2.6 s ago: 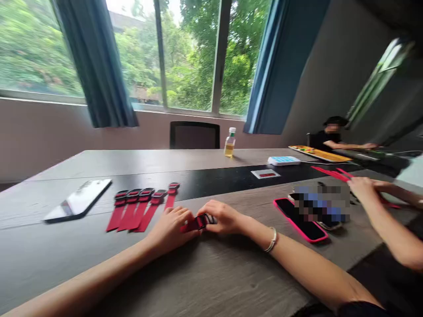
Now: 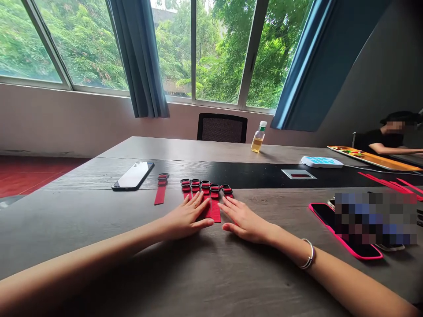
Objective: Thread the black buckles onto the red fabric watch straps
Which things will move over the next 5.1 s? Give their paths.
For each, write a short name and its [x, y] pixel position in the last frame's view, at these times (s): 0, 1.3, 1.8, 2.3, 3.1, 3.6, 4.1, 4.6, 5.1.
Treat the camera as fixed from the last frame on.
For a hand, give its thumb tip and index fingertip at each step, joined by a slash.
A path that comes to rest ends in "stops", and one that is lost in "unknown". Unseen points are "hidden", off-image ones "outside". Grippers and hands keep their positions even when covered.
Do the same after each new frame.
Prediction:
red fabric watch strap: [161, 190] [188, 197] [188, 195] [189, 202] stops
red fabric watch strap: [187, 194] [200, 197] [199, 195] [200, 202] stops
red fabric watch strap: [196, 193] [210, 199] [209, 197] [210, 203] stops
red fabric watch strap: [206, 201] [219, 203] [218, 199] [220, 206] stops
red fabric watch strap: [215, 205] [228, 197] [227, 196] [229, 204] stops
red fabric watch strap: [227, 195] [237, 197] [235, 198] [238, 202] stops
left hand: [215, 223]/[211, 199] [209, 241]/[221, 215] [202, 248]/[221, 214] [205, 245]/[221, 215] [203, 250]/[222, 218] [207, 250]/[224, 219] [211, 271]/[229, 225] [214, 271]/[229, 221] [218, 252]/[224, 216]
right hand: [221, 228]/[217, 205] [222, 229]/[216, 208] [220, 226]/[218, 220] [220, 226]/[219, 219] [222, 230]/[228, 230] [222, 228]/[226, 228] [224, 231]/[228, 235] [222, 227]/[226, 231] [222, 232]/[224, 228]

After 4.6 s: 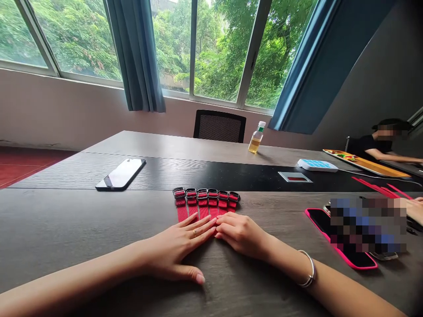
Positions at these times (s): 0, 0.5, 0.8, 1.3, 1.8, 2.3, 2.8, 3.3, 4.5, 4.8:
red fabric watch strap: [182, 209] [182, 209] [182, 209] [182, 209] [182, 209] [182, 209] [182, 209] [182, 209] [193, 238] [189, 277]
left hand: [205, 289]/[223, 229] [210, 265]/[218, 223] [207, 249]/[216, 224] [203, 238]/[217, 224] [205, 249]/[220, 230] [198, 235]/[213, 221] [202, 234]/[214, 221] [184, 214]/[195, 208] [192, 205]/[194, 220] [215, 240]/[221, 260]
right hand: [216, 236]/[220, 239] [215, 240]/[217, 236] [216, 234]/[211, 229] [221, 236]/[214, 210] [230, 237]/[222, 218] [238, 234]/[226, 210] [230, 238]/[221, 223] [223, 236]/[219, 222] [215, 278]/[203, 261] [225, 250]/[220, 248]

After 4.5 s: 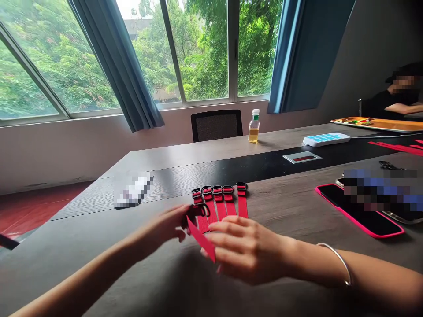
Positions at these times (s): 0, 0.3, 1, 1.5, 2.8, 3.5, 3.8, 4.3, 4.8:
red fabric watch strap: [200, 234] [197, 270] [224, 281] [212, 295] [222, 232] [221, 237] [222, 222] [220, 215] [224, 232]
left hand: [189, 204]/[196, 217] [213, 231]/[224, 249] [218, 242]/[225, 254] [219, 271]/[227, 276] [219, 233]/[225, 248] [223, 233]/[225, 250] [220, 229]/[226, 243] [209, 220]/[219, 236] [218, 233]/[223, 233]
right hand: [219, 265]/[208, 252] [221, 238]/[219, 238] [221, 244]/[224, 248] [221, 257]/[228, 263] [233, 215]/[237, 222] [226, 228]/[229, 237] [233, 217]/[237, 225] [246, 206]/[249, 210] [216, 255]/[212, 228]

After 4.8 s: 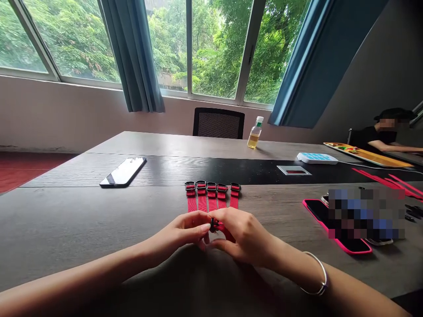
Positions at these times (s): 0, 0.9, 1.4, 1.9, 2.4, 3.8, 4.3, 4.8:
red fabric watch strap: [219, 228] [216, 215] [203, 233] [218, 203] [218, 211] [136, 209] [117, 228] [146, 237]
black buckle: [214, 225] [245, 202] [258, 192] stops
black buckle: hidden [195, 213] [220, 200] [241, 189] [277, 167] hidden [252, 186] [252, 186]
left hand: [214, 229]/[217, 229] [201, 220]/[203, 205] [211, 254]/[218, 215] [206, 211]/[208, 205] [210, 226]/[208, 226] [165, 172]/[159, 180] [171, 188]/[161, 193] [178, 218]/[171, 219]
right hand: [207, 250]/[207, 223] [235, 194]/[234, 183] [204, 256]/[201, 231] [236, 199]/[234, 190] [268, 171]/[267, 165] [240, 202]/[240, 200] [238, 205]/[236, 202] [236, 206]/[236, 204]

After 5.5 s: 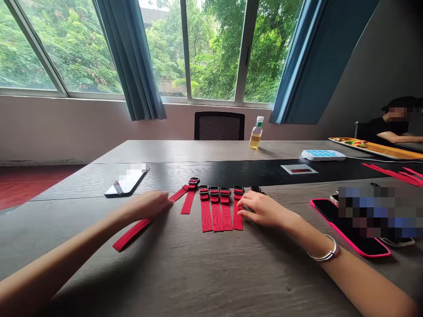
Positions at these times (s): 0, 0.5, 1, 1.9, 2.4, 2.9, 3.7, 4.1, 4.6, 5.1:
red fabric watch strap: [149, 220] [151, 214] [159, 202] stops
red fabric watch strap: [189, 198] [189, 198] [186, 198] [216, 264] [230, 263] [219, 271] [233, 264] [231, 254] [231, 253] [228, 238]
left hand: [173, 201]/[160, 211] [172, 198]/[155, 204] [201, 184]/[193, 186] [223, 227]/[227, 235] [225, 227]/[216, 237] [225, 227]/[223, 237] [228, 231]/[222, 239] [228, 229]/[224, 239] [232, 234]/[225, 238] [228, 230]/[224, 234]
right hand: [239, 213]/[239, 212] [239, 213]/[239, 213] [240, 214]/[240, 212] [225, 227]/[220, 226] [221, 228]/[222, 232] [222, 228]/[223, 234] [221, 233]/[225, 237] [230, 227]/[233, 230] [228, 225]/[228, 233] [225, 226]/[224, 226]

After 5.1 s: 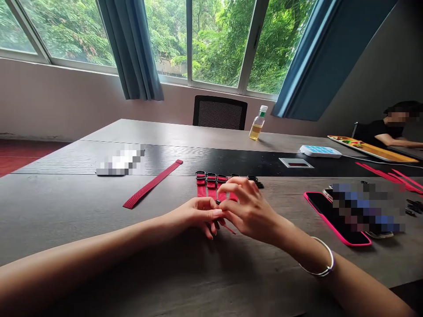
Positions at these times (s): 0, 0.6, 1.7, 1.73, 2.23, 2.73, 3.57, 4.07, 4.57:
red fabric watch strap: [223, 221] [223, 208] [215, 211] [216, 210] [225, 203] [244, 230] [214, 186] [169, 172] hidden
black buckle: hidden [218, 203] hidden hidden [270, 183] hidden hidden hidden hidden
black buckle: hidden hidden [205, 212] [204, 212] [210, 212] [215, 212] [235, 193] [229, 209] [246, 183]
left hand: [224, 213]/[219, 218] [220, 208]/[214, 217] [215, 200]/[215, 223] [215, 199]/[215, 223] [215, 202]/[208, 216] [219, 214]/[223, 209] [196, 181]/[203, 171] unknown
right hand: [221, 209]/[221, 210] [228, 205]/[233, 208] [219, 225]/[212, 208] [220, 224]/[213, 209] [269, 189]/[263, 187] [249, 188]/[240, 182] [227, 205]/[227, 191] [220, 226]/[221, 207] [239, 192]/[239, 180]

